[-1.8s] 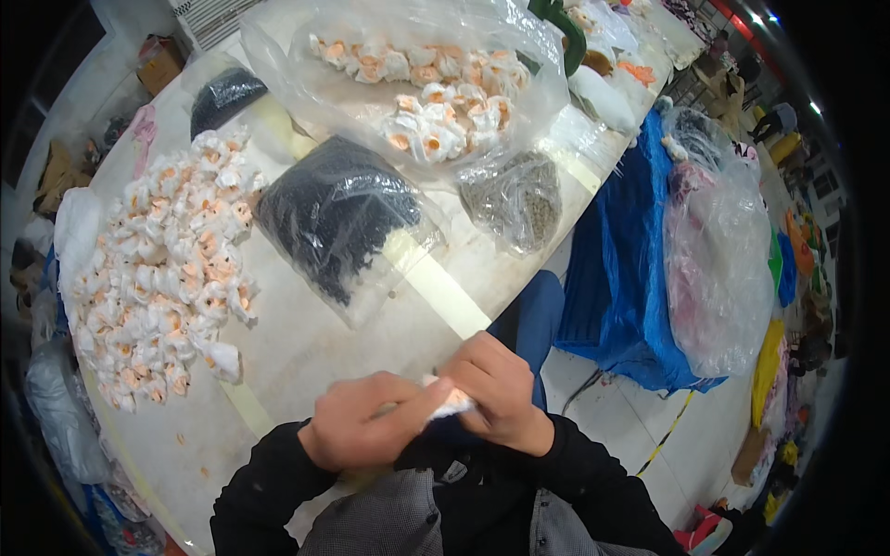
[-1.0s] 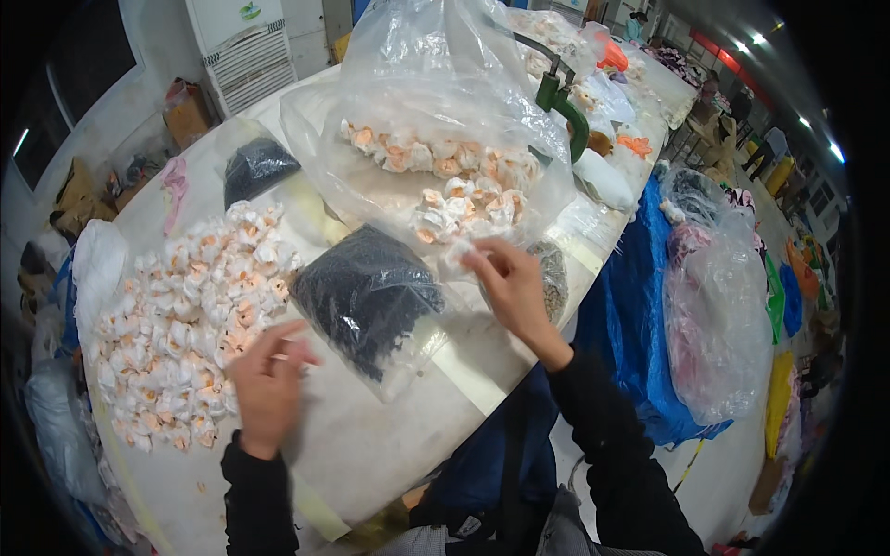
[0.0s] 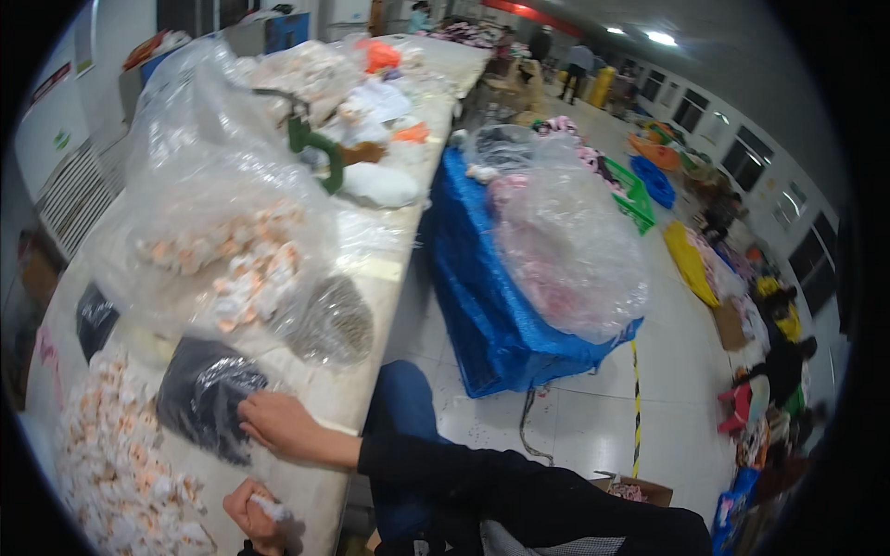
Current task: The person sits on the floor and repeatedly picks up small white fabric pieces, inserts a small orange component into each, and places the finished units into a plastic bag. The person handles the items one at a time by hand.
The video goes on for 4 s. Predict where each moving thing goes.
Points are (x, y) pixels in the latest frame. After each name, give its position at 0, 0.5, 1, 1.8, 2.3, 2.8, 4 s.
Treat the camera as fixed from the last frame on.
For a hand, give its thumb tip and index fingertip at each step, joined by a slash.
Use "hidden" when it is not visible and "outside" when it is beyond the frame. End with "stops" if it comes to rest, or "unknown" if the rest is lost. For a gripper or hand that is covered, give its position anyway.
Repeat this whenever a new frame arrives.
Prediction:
white and orange fabric piece: (270, 509) (281, 486) (282, 485) (292, 478) (297, 476) (305, 474) (331, 488)
left hand: (262, 492)/(270, 502) (269, 478)/(278, 469) (291, 485)/(276, 473) (291, 478)/(285, 478) (287, 472)/(302, 472) (309, 484)/(310, 470) (323, 508)/(325, 491)
right hand: (247, 427)/(250, 417) (247, 415)/(247, 404) (244, 416)/(243, 411) (304, 467)/(302, 452) (319, 485)/(313, 473) (326, 486)/(324, 474) (334, 486)/(302, 464)

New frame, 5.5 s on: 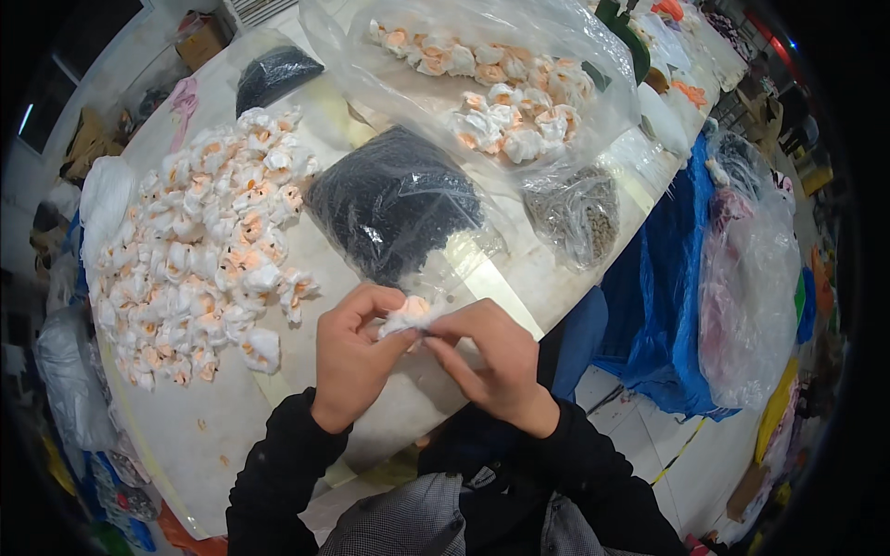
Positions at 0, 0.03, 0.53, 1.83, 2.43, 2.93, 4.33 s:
white and orange fabric piece: (412, 316) (414, 316) (436, 331) (472, 359) (236, 215) hidden hidden
white and orange fabric piece: hidden hidden hidden hidden hidden (478, 112) (418, 307)
left hand: (417, 332)/(410, 311) (419, 331)/(415, 313) (429, 329)/(442, 325) (433, 371)/(468, 344) (245, 258)/(223, 219) (400, 346)/(383, 298) (424, 331)/(410, 276)
right hand: (429, 347)/(435, 333) (434, 345)/(440, 330) (452, 361)/(461, 345) (472, 353)/(464, 335) (532, 245)/(528, 225) (484, 109)/(493, 99) (436, 258)/(444, 243)

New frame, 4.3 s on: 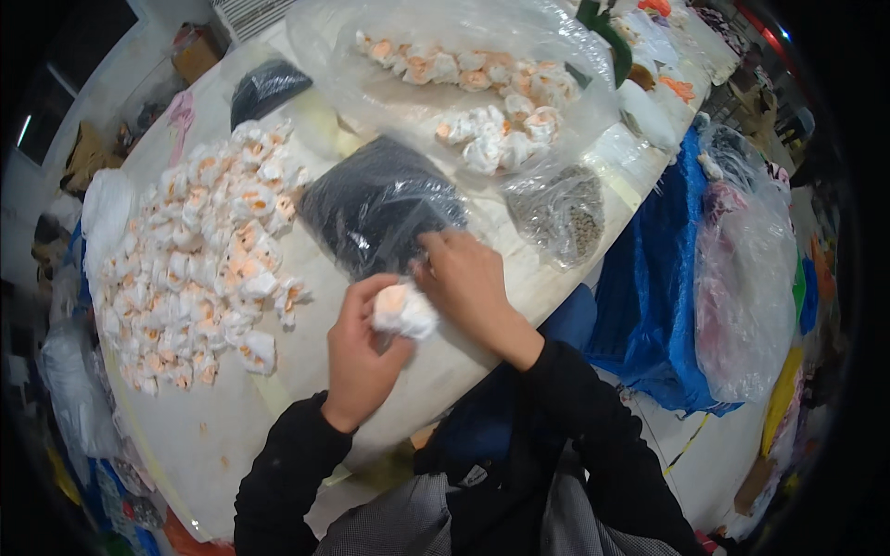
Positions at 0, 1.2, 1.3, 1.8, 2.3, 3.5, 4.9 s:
white and orange fabric piece: (402, 310) (423, 351) (427, 355) (431, 363) (437, 365) (433, 368) (337, 310)
left hand: (409, 333)/(393, 280) (420, 346)/(419, 342) (431, 349)/(426, 353) (435, 359)/(433, 342) (431, 355)/(443, 349) (422, 357)/(430, 351) (341, 309)/(339, 286)
right hand: (421, 262)/(429, 248) (435, 362)/(442, 345) (440, 360)/(449, 346) (451, 375)/(458, 361) (449, 386)/(462, 377) (437, 368)/(442, 332) (414, 278)/(421, 267)

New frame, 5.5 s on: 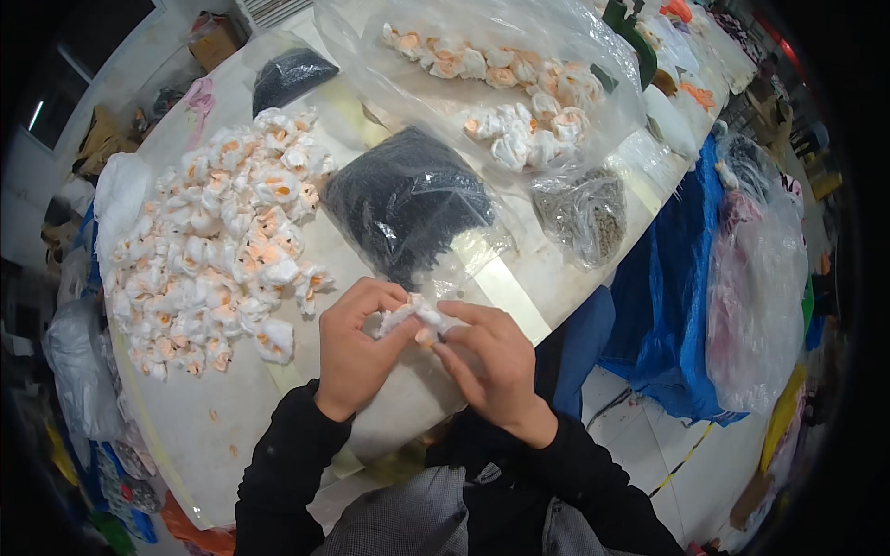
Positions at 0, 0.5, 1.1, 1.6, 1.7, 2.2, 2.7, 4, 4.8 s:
white and orange fabric piece: (420, 322) (435, 340) (442, 343) (488, 361) (485, 363) (488, 367) (487, 373) (453, 343) (354, 288)
white and orange fabric piece: (481, 125) (481, 125) (481, 125) (481, 125) (481, 125) (481, 125) (481, 125) (481, 125) (471, 171)
left hand: (411, 323)/(406, 315) (439, 333)/(441, 329) (444, 341)/(450, 333) (450, 373)/(477, 352) (446, 380)/(480, 360) (459, 388)/(483, 367) (455, 384)/(476, 373) (404, 353)/(418, 343) (341, 287)/(341, 261)
right hand: (437, 354)/(445, 341) (457, 356)/(465, 343) (458, 363)/(470, 348) (479, 363)/(481, 309) (482, 363)/(478, 315) (488, 368)/(486, 346) (481, 377)/(500, 374) (463, 345)/(479, 323) (471, 194)/(487, 183)

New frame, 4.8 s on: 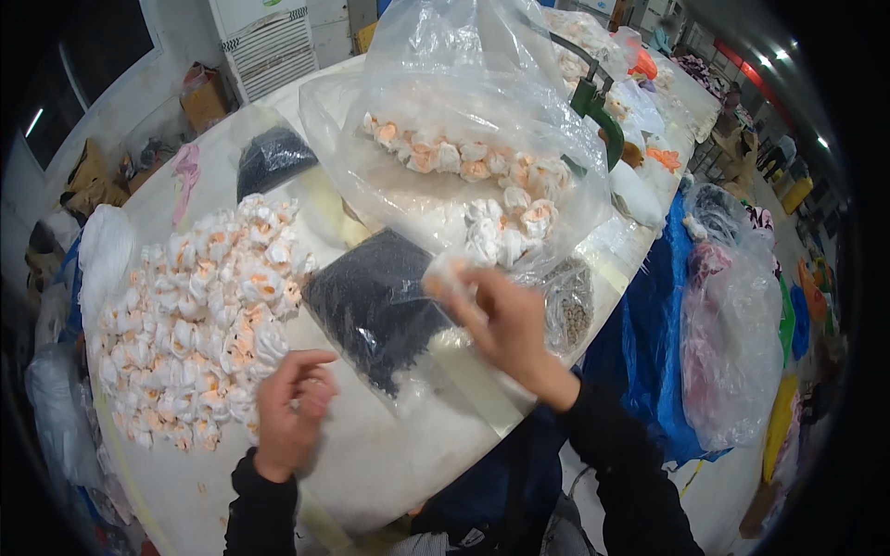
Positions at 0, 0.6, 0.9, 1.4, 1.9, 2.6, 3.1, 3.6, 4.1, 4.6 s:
white and orange fabric piece: (339, 383) (271, 337) stops
white and orange fabric piece: (448, 278) (385, 422) (395, 420) (399, 423) (430, 432) (444, 446) (447, 446) (460, 443) (484, 492) (486, 494)
left hand: (330, 387)/(328, 360) (389, 405)/(397, 395) (391, 414)/(385, 398) (397, 415)/(390, 404) (425, 427)/(427, 426) (434, 436)/(444, 430) (440, 446)/(447, 433) (436, 449)/(444, 432) (459, 497)/(483, 491) (462, 496)/(472, 498)
right hand: (448, 299)/(462, 288) (431, 339)/(434, 334) (424, 349)/(429, 337) (434, 356)/(436, 348) (442, 442)/(447, 431) (453, 456)/(456, 445) (456, 455)/(458, 444) (460, 443)/(470, 421) (465, 480)/(472, 460) (463, 487)/(470, 462)

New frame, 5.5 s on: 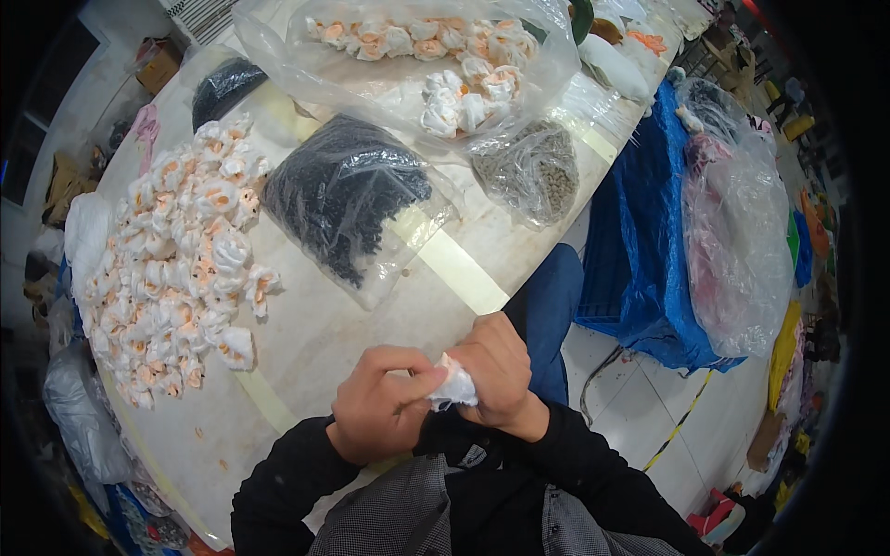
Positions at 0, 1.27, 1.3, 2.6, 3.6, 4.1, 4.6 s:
white and orange fabric piece: (453, 384) (463, 358) (460, 360) hidden hidden hidden hidden
white and orange fabric piece: hidden hidden hidden (378, 317) (420, 324) (424, 324) (424, 331)
left hand: (429, 386)/(441, 373) (440, 369)/(453, 342) (443, 369)/(454, 343) (378, 323)/(370, 294) (412, 329)/(415, 310) (422, 335)/(427, 309) (417, 336)/(424, 323)
right hand: (441, 379)/(445, 351) (459, 348)/(447, 327) (457, 347)/(447, 325) (407, 220)/(410, 212) (444, 342)/(448, 327) (441, 351)/(444, 333) (437, 358)/(442, 342)

